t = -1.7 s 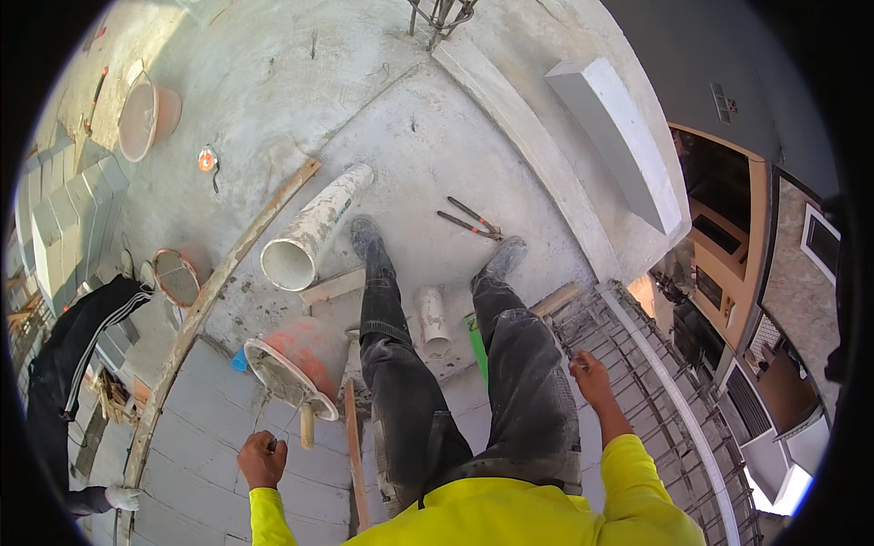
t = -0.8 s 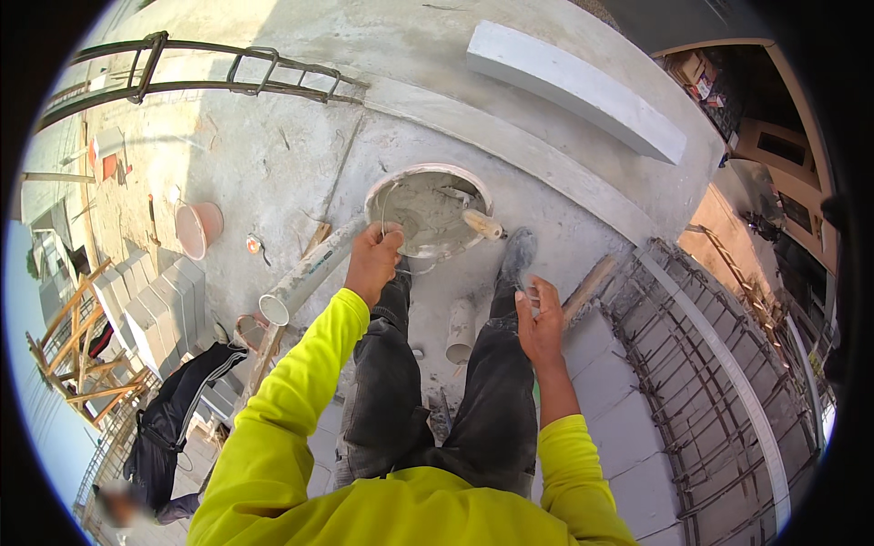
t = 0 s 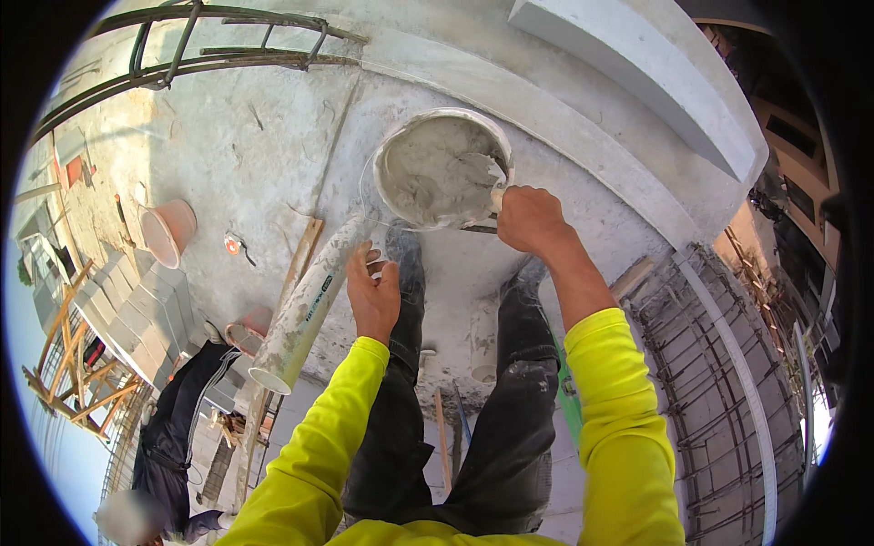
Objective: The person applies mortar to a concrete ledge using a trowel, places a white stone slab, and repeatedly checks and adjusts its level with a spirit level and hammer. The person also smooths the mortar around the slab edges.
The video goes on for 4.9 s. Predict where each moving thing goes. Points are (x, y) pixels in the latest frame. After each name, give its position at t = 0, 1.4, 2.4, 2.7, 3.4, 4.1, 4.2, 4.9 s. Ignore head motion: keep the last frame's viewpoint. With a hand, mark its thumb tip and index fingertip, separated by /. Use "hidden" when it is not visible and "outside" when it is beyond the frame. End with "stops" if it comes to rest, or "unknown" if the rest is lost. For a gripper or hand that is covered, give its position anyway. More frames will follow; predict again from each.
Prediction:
wooden-handled trowel: (489, 177) (676, 283) (690, 245) (677, 236) (667, 240) (659, 249) (653, 244) (645, 234)
left hand: (389, 267)/(373, 244) (483, 364)/(484, 337) (498, 362)/(498, 336) (494, 359)/(493, 334) (497, 351)/(494, 325) (557, 285)/(570, 268) (571, 276)/(585, 259) (629, 233)/(642, 215)
right hand: (508, 217)/(511, 212) (649, 306)/(663, 300) (689, 256)/(685, 248) (674, 244)/(666, 239) (656, 263)/(647, 253) (648, 268)/(648, 262) (644, 266)/(654, 260) (634, 249)/(645, 244)

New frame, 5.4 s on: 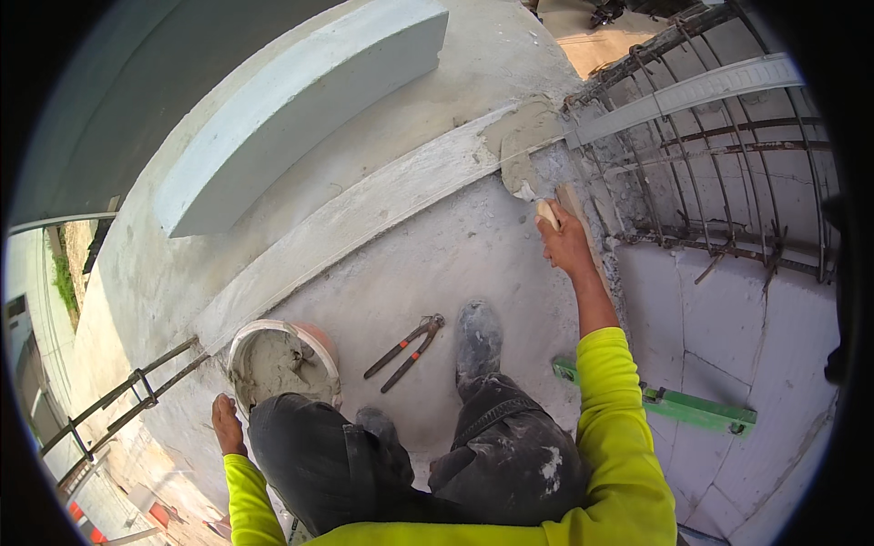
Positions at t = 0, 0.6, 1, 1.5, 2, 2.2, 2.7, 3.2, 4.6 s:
pink mortar bucket: (284, 366) (316, 358) (328, 346) (303, 360) (288, 365) (285, 365) (281, 361) (284, 360) (290, 357)
wooden-handled trowel: (527, 190) (323, 331) (341, 379) (456, 193) (529, 159) (555, 233) (535, 182) (435, 221) (381, 259)
left hand: (219, 395)/(226, 392) (252, 381)/(251, 393) (265, 356)/(264, 369) (235, 373)/(235, 383) (229, 373)/(233, 378) (229, 374)/(232, 378) (226, 373)/(228, 381) (227, 373)/(233, 373) (231, 370)/(237, 369)
right hand: (540, 222)/(545, 211) (395, 345)/(361, 329) (395, 396)/(365, 375) (527, 259)/(501, 219) (555, 218)/(548, 183) (559, 278)/(567, 252) (538, 208)/(543, 187) (463, 234)/(458, 221) (402, 289)/(397, 264)

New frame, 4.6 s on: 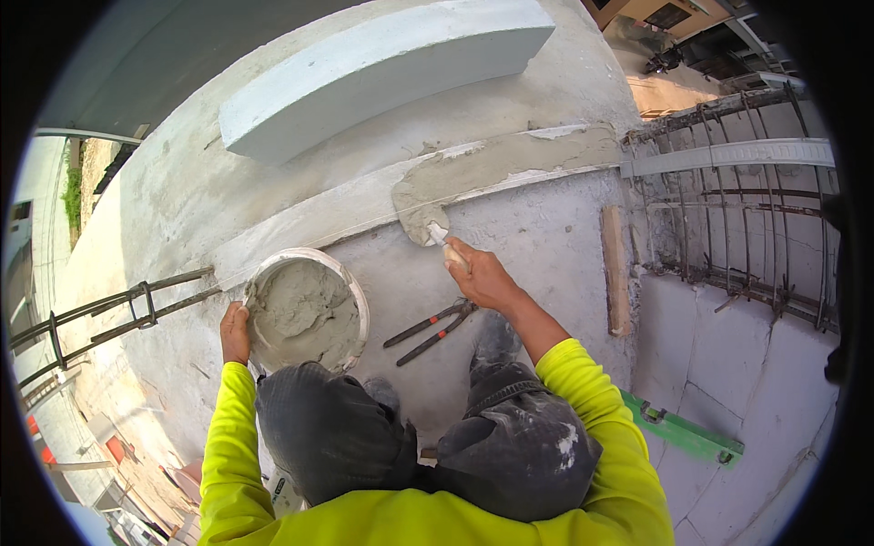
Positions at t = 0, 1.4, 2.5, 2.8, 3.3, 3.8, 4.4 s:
pink mortar bucket: (306, 311) (345, 306) (313, 314) (314, 314) (311, 313) (329, 309) (344, 306)
wooden-handled trowel: (436, 231) (392, 318) (442, 177) (485, 260) (439, 220) (454, 272) (373, 339)
left hand: (242, 310)/(248, 310) (297, 280)/(289, 292) (246, 314)/(251, 315) (248, 314)/(253, 314) (245, 314)/(250, 313) (259, 308)/(262, 313) (292, 283)/(289, 292)
right hand: (451, 264)/(449, 240) (447, 335)/(423, 322) (479, 228)/(467, 198) (509, 297)/(506, 268) (455, 253)/(455, 224) (510, 330)/(495, 295) (429, 357)/(403, 336)

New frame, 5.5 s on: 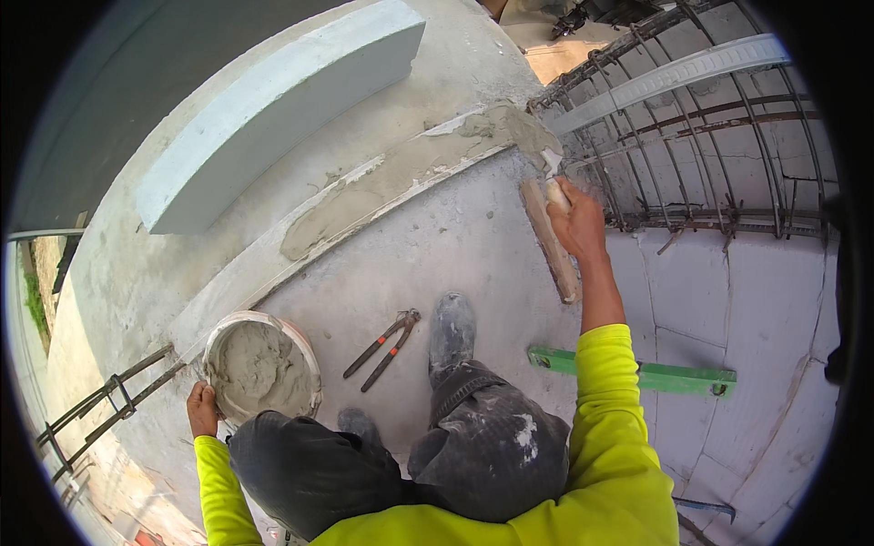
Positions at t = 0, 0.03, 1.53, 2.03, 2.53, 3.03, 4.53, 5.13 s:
pink mortar bucket: (262, 367) (263, 368) (259, 368) (264, 365) (271, 365) (278, 358) (266, 368) (268, 367)
wooden-handled trowel: (549, 161) (550, 176) (510, 174) (395, 282) (279, 383) (279, 398) (443, 221) (388, 227)
right hand: (554, 199)/(556, 171) (554, 210)/(560, 181) (515, 193)/(520, 181) (455, 305)/(437, 275) (328, 389)/(321, 385) (378, 363)/(352, 345) (457, 261)/(464, 240) (425, 248)/(427, 229)

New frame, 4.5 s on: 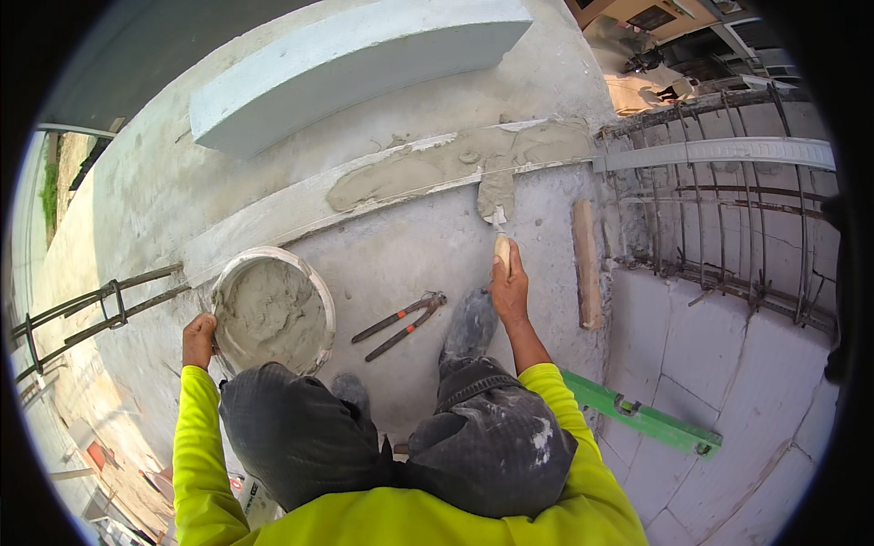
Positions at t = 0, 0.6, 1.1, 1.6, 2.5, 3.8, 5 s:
pink mortar bucket: (273, 313) (275, 312) (278, 312) (281, 310) (283, 309) (290, 294) (290, 294)
wooden-handled trowel: (498, 214) (452, 204) (440, 188) (379, 212) (296, 327) (319, 325) (319, 325)
white stone slab: (355, 71) (355, 71) (355, 71) (355, 71) (355, 71) (384, 60) (508, 116)
left hand: (209, 316)/(216, 320) (212, 314)/(219, 320) (214, 315)/(221, 318) (216, 314)/(223, 319) (218, 313)/(226, 318) (233, 136)/(246, 59) (322, 179)/(339, 75)
right hand: (496, 258)/(507, 240) (474, 235)/(478, 218) (455, 235)/(461, 207) (397, 247)/(401, 223) (339, 352)/(314, 329) (408, 53)/(364, 15) (534, 110)/(511, 72)

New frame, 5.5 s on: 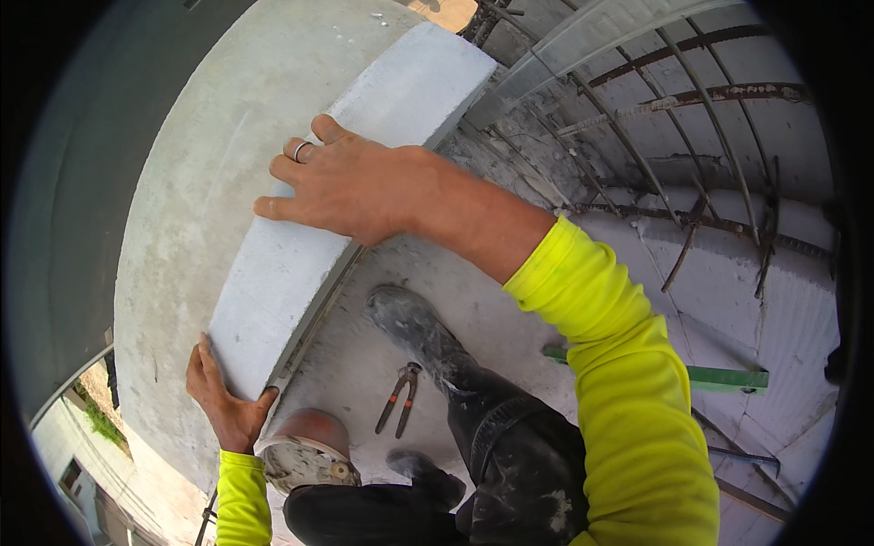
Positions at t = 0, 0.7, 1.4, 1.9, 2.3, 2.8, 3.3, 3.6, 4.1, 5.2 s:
white stone slab: (335, 205) (317, 230) (323, 237) (321, 231) (326, 210) (311, 204) stops
left hand: (275, 387)/(200, 337) (273, 387)/(215, 327) (264, 406)/(206, 345) (267, 401)/(208, 345) (264, 392)/(206, 342) (249, 377)/(198, 327) (270, 377)/(204, 337) (248, 457)/(190, 439) outside outside/(459, 543)
right hand: (339, 197)/(267, 202) (375, 202)/(275, 191) (383, 215)/(285, 184) (247, 181)/(225, 100) (335, 313)/(327, 244) (614, 445)/(611, 436) (617, 399)/(614, 387) (555, 275)/(555, 250) (307, 324)/(303, 250) (183, 447)/(163, 429)

